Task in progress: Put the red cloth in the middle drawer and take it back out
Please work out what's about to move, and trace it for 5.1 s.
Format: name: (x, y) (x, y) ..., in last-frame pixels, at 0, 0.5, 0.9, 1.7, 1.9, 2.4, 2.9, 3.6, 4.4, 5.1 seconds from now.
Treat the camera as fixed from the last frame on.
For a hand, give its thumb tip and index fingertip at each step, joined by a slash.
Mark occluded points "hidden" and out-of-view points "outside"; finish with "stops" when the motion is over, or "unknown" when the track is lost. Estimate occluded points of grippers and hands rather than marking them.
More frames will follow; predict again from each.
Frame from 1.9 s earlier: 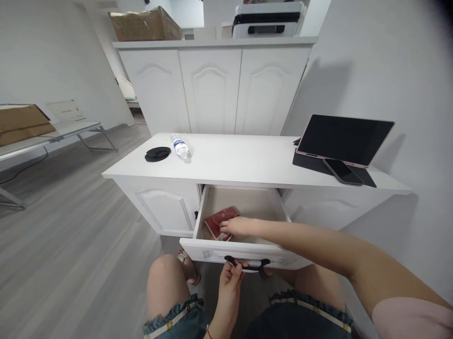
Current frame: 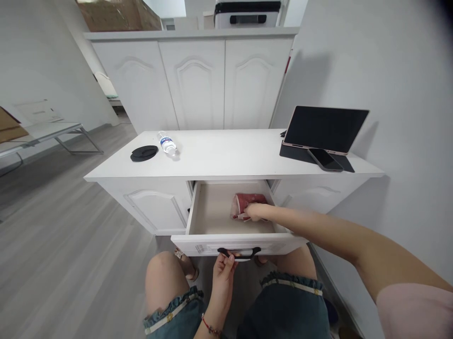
red patterned cloth: (248, 204) (240, 220) (228, 220) (225, 202) (233, 198) (241, 200) (287, 202) (271, 224) (203, 226) (223, 231)
white drawer with black handle: (239, 245) (238, 245) (238, 244) (238, 244) (238, 244) (237, 242) (237, 233) (235, 228) stops
left hand: (232, 255)/(231, 256) (231, 255)/(231, 256) (231, 255)/(231, 255) (231, 256)/(231, 257) (232, 255)/(231, 256) (231, 252)/(231, 254) (232, 243)/(231, 244) (231, 238)/(231, 238) (223, 230)/(225, 221) (234, 236)/(236, 229)
right hand: (253, 222)/(247, 219) (249, 245)/(247, 246) (233, 248)/(227, 246) (234, 213)/(224, 205) (238, 212)/(229, 202) (242, 200)/(241, 202) (309, 207)/(301, 198) (272, 243)/(262, 230) (202, 248)/(193, 244) (227, 248)/(217, 241)

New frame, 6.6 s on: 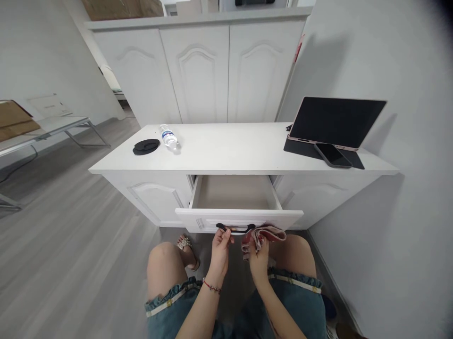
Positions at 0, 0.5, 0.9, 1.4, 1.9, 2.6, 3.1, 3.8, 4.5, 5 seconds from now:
red patterned cloth: (263, 236) (237, 239) (203, 243) (189, 238) (223, 233) (265, 231) (288, 230) (258, 253) (234, 272) (235, 271)
white drawer with black handle: (236, 220) (238, 222) (238, 222) (238, 222) (238, 220) (237, 220) (236, 218) (235, 205) (233, 187) (233, 187)
left hand: (230, 230)/(229, 233) (216, 236)/(217, 238) (186, 250)/(187, 253) (198, 254)/(196, 251) (224, 239)/(223, 234) (230, 232)/(230, 233) (232, 226)/(231, 228) (231, 209)/(229, 212) (231, 189)/(228, 194) (228, 200)/(228, 205)
right hand: (253, 240)/(256, 233) (227, 242)/(230, 233) (204, 237)/(207, 230) (200, 227)/(199, 223) (236, 222)/(224, 218) unknown

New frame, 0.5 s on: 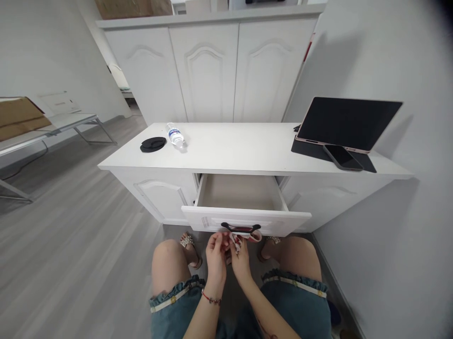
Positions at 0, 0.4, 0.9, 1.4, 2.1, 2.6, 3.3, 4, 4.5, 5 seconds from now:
red patterned cloth: (241, 239) (208, 242) (195, 236) (229, 232) (270, 232) (294, 232) (263, 254) (237, 271) (238, 270) (242, 266)
white drawer with black handle: (242, 220) (242, 220) (242, 220) (243, 219) (242, 220) (241, 218) (240, 204) (239, 186) stops
left hand: (222, 234)/(222, 237) (191, 248)/(192, 251) (202, 252)/(200, 249) (229, 238)/(228, 233) (236, 231)/(235, 232) (237, 226)/(236, 228) (237, 209)/(234, 212) (237, 189)/(233, 194) (233, 199)/(233, 205) (229, 216)/(227, 217)
right hand: (232, 242)/(234, 233) (209, 236)/(211, 228) (206, 225)/(204, 221) (242, 221)/(230, 217) unknown

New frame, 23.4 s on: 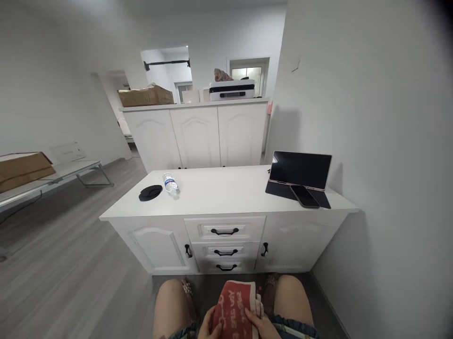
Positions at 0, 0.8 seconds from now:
left hand: (226, 323)/(221, 310) (221, 231)/(221, 232)
right hand: (247, 314)/(244, 307) (246, 293)/(239, 296)

